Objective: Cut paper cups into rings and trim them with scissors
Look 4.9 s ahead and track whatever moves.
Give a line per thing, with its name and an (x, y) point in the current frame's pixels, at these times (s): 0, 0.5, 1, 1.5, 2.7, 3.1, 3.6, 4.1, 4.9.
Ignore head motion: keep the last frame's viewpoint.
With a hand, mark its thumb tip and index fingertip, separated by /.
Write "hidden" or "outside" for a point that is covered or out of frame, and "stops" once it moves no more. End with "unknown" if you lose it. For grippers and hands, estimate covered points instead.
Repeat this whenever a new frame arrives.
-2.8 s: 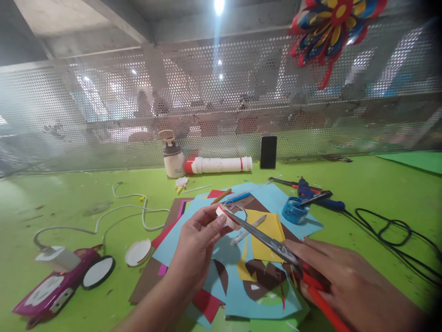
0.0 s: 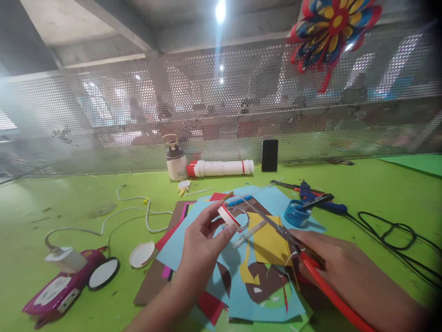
red-handled scissors: hidden (298, 242) (296, 249) (290, 256) (293, 259) stops
left hand: (240, 224)/(226, 202) (242, 233)/(231, 205) (241, 229)/(229, 202) (228, 214)/(227, 200) (228, 212)/(226, 203) (230, 213)/(228, 204) stops

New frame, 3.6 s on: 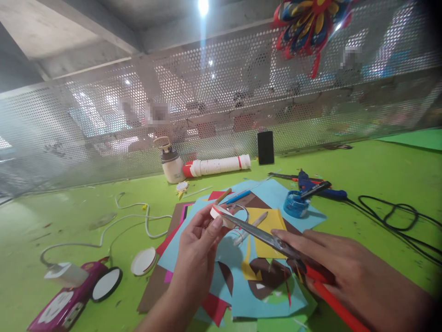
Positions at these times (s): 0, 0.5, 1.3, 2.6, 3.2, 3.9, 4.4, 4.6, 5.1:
left hand: (224, 215)/(221, 203) (224, 214)/(221, 204) (226, 215)/(220, 204) (228, 218)/(220, 205) (229, 219)/(219, 206) (231, 220)/(221, 207) stops

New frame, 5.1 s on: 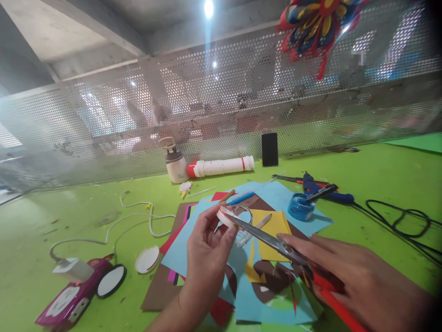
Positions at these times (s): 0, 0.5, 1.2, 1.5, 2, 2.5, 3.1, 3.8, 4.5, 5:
red-handled scissors: (298, 258) (297, 259) (297, 256) (297, 257) (297, 255) (293, 250) (289, 247) (293, 241) (291, 237) (299, 226)
white paper cup base with red rim: (227, 218) (226, 217) (228, 218) (229, 219) (231, 219) (229, 219) (214, 225) (234, 226) (243, 240) (237, 227)
left hand: (236, 223)/(225, 207) (235, 223)/(225, 206) (238, 225)/(226, 208) (239, 226)/(226, 209) (239, 225)/(226, 208) (225, 217)/(223, 206) (210, 210)/(227, 208) (239, 221)/(239, 206) (257, 243)/(247, 222) (256, 238)/(242, 212)

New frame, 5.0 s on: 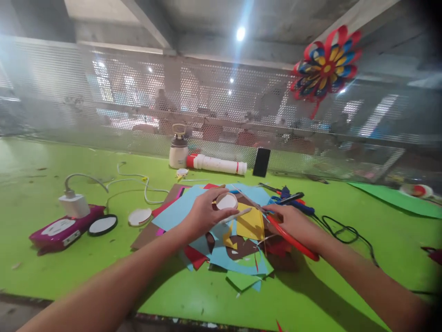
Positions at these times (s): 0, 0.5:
red-handled scissors: (271, 217) (281, 221)
left hand: (240, 210)/(232, 194) (228, 190)/(232, 190)
right hand: (260, 219)/(259, 214) (274, 226)/(265, 228)

